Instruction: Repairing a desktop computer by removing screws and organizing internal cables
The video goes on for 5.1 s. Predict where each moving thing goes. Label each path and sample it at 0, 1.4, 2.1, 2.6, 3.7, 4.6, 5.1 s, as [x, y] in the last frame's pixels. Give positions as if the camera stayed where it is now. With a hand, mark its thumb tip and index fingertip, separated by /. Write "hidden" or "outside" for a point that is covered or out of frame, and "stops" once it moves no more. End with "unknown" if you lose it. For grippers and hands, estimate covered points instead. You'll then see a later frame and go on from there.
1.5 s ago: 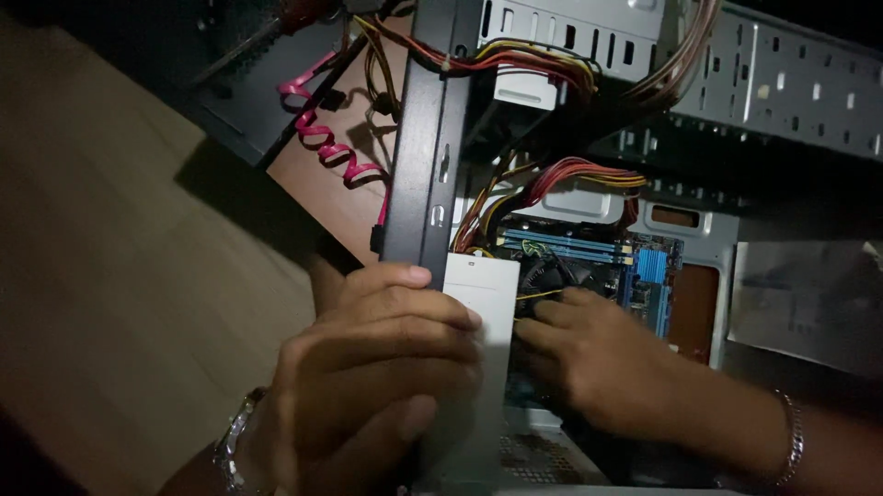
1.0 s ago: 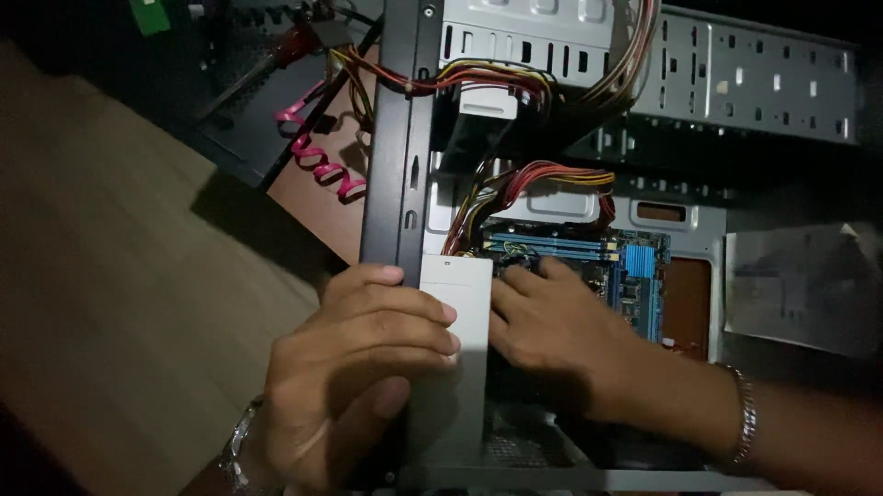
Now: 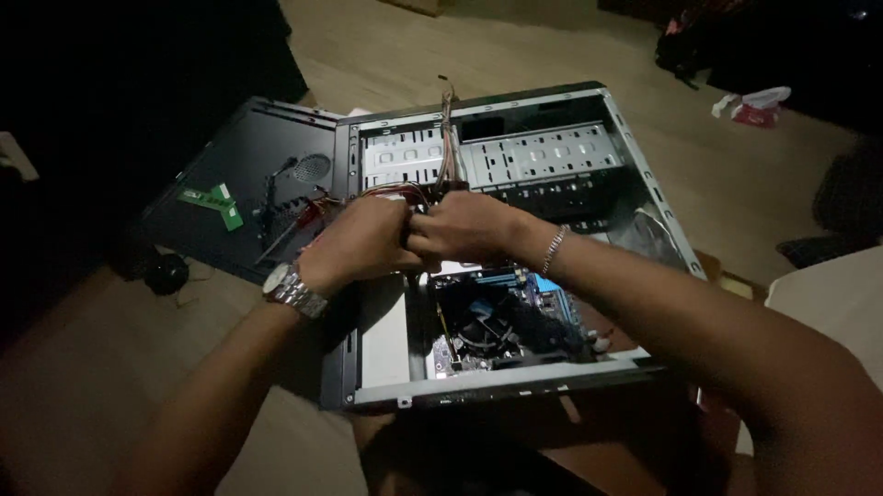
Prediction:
red, yellow and black power supply cable bundle: [411, 200] [412, 187] [429, 175] [450, 151] [469, 170] [457, 180] [442, 168]
left hand: [421, 265]/[395, 237] [377, 186]/[384, 172] [432, 172]/[422, 151] [447, 175]/[443, 147] [453, 184]/[462, 146] [413, 162]/[403, 162] [397, 155]/[384, 164]
right hand: [429, 235]/[423, 238] [468, 204]/[461, 190] [444, 198]/[430, 131] [485, 136]/[473, 150] [525, 191]/[513, 155] [515, 175]/[492, 174] [483, 184]/[502, 174]

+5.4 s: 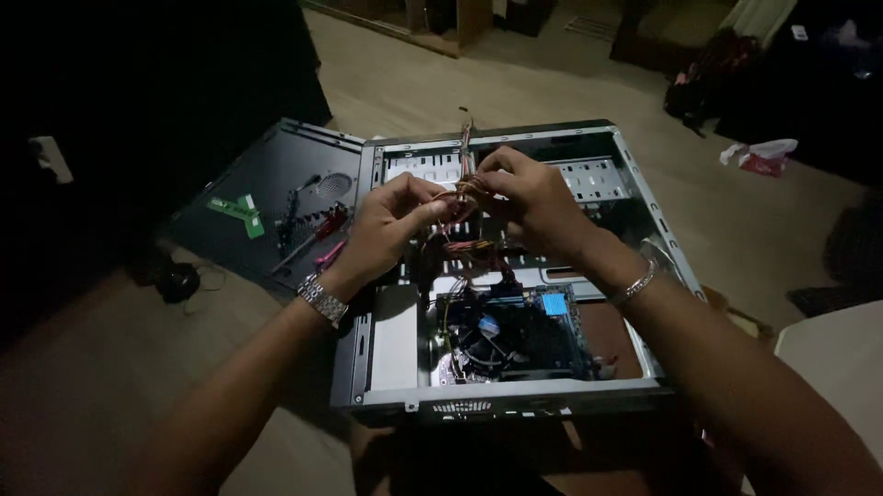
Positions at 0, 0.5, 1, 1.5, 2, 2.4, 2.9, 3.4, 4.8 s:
red, yellow and black power supply cable bundle: [462, 200] [481, 209] [481, 235] [471, 243] [466, 232] [461, 219] [457, 222] [453, 224] [455, 238]
left hand: [446, 206]/[436, 204] [456, 261]/[454, 243] [450, 240]/[450, 257] [451, 236]/[450, 253] [449, 232]/[448, 254] [456, 251]/[466, 243] [437, 235]/[452, 245] [442, 234]/[454, 241] [449, 227]/[447, 246]
right hand: [486, 212]/[474, 186] [527, 136]/[512, 127] [554, 199]/[556, 177] [517, 221]/[513, 207] [501, 244]/[501, 247] [474, 184]/[475, 197] [460, 253]/[479, 243] [486, 257]/[473, 244] [501, 273]/[500, 272]

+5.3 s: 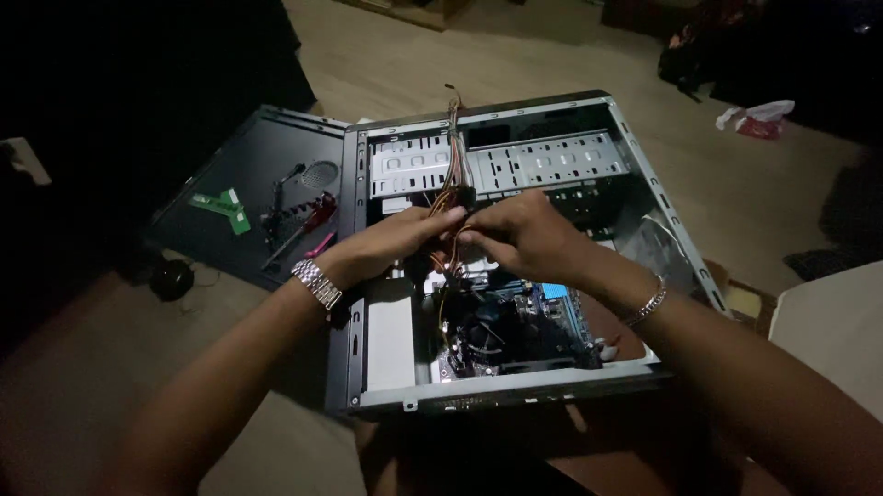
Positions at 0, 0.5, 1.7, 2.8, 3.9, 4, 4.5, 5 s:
left hand: [460, 211]/[449, 244] [463, 281]/[469, 246] [458, 258]/[458, 240] [454, 281]/[464, 248] [449, 252]/[449, 257] [446, 244]/[448, 256] [453, 271]/[442, 265] [460, 248]/[448, 257]
right hand: [469, 241]/[463, 243] [477, 213]/[467, 226] [480, 204]/[471, 201] [455, 238]/[440, 220] [456, 252]/[441, 220] [454, 258]/[441, 213] [466, 246]/[445, 216] [462, 243]/[446, 217]

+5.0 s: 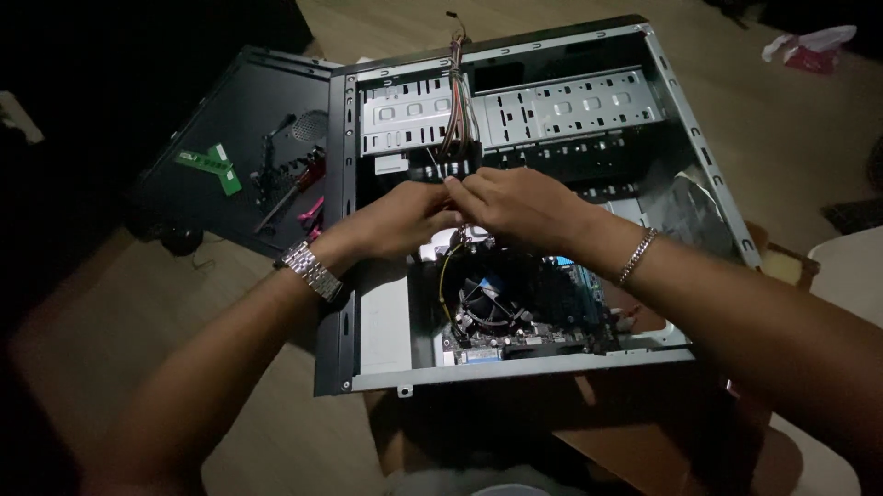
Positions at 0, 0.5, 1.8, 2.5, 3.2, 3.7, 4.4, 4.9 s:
red, yellow and black power supply cable bundle: [458, 218] [456, 217] [483, 211] [455, 199] [447, 200] [447, 224] [454, 211] [469, 212]
left hand: [465, 219]/[453, 228] [463, 215]/[452, 233] [466, 227]/[456, 239] [459, 213]/[451, 236] [459, 207]/[458, 231] [459, 225]/[448, 238] [465, 242]/[445, 248] [474, 223]/[451, 238]
right hand: [469, 211]/[450, 182] [469, 216]/[448, 185] [576, 105]/[556, 88] [473, 204]/[472, 195] [481, 235]/[441, 199] [482, 212]/[481, 206] [477, 211]/[485, 191] [483, 220]/[487, 206]

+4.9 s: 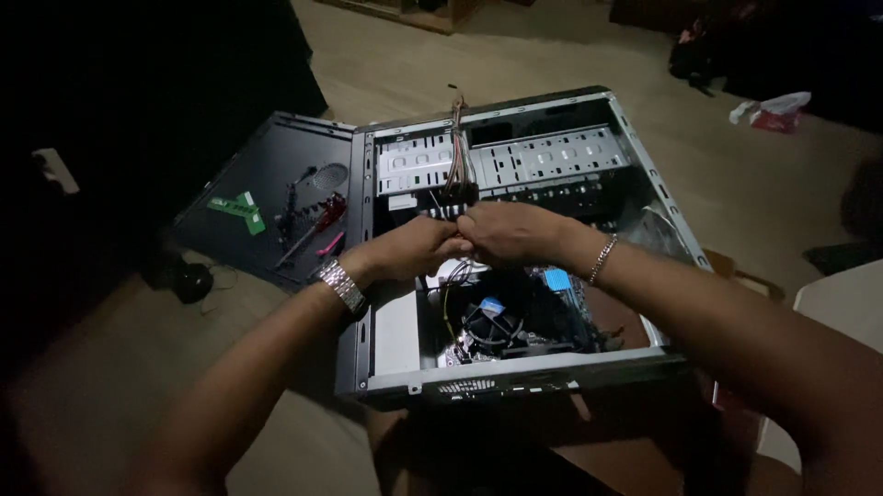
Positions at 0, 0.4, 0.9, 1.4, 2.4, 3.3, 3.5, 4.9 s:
red, yellow and black power supply cable bundle: [462, 241] [466, 240] [466, 234] [466, 238] [467, 243] [459, 220] [463, 233] [497, 219]
thin multicolored front panel wire bundle: [458, 146] [458, 146] [458, 146] [458, 146] [458, 146] [458, 146] [458, 146] [523, 166]
left hand: [467, 247]/[447, 263] [468, 243]/[449, 258] [472, 257]/[459, 254] [468, 240]/[451, 259] [472, 249]/[464, 261] [449, 234]/[454, 237] [464, 246]/[444, 259] [490, 231]/[482, 243]
right hand: [474, 249]/[477, 238] [472, 254]/[471, 240] [479, 249]/[472, 231] [488, 250]/[474, 234] [471, 258]/[470, 241] [739, 324]/[739, 309] [739, 284]/[743, 262] [555, 97]/[561, 107]

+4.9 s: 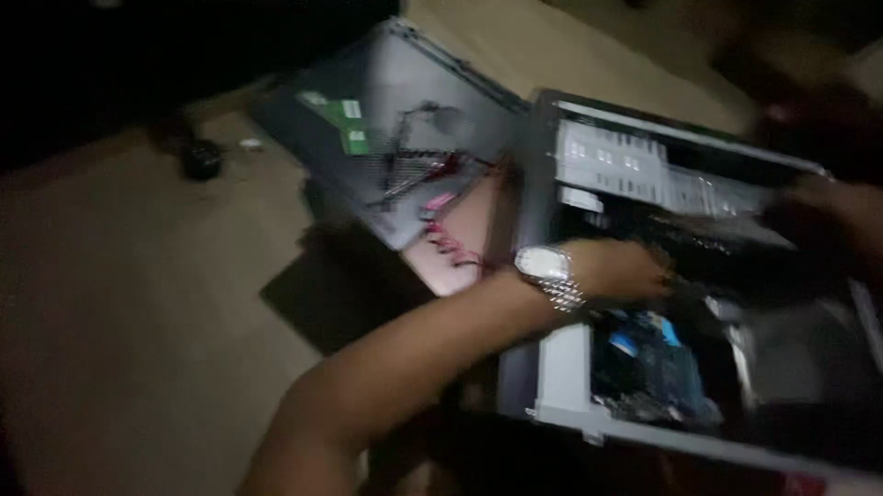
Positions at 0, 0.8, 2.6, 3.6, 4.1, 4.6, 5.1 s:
red, yellow and black power supply cable bundle: [662, 269] [553, 220] hidden hidden [678, 284] [672, 267] [679, 258]
thin multicolored front panel wire bundle: [717, 227] [702, 198] hidden hidden hidden [769, 270] [766, 272]
left hand: [648, 277]/[627, 283] [542, 240]/[529, 234] [730, 353]/[709, 311] [748, 366]/[724, 351] [652, 314]/[642, 318] [644, 276]/[626, 284] [670, 274]/[635, 278]
right hand: [843, 187]/[833, 198] outside unknown

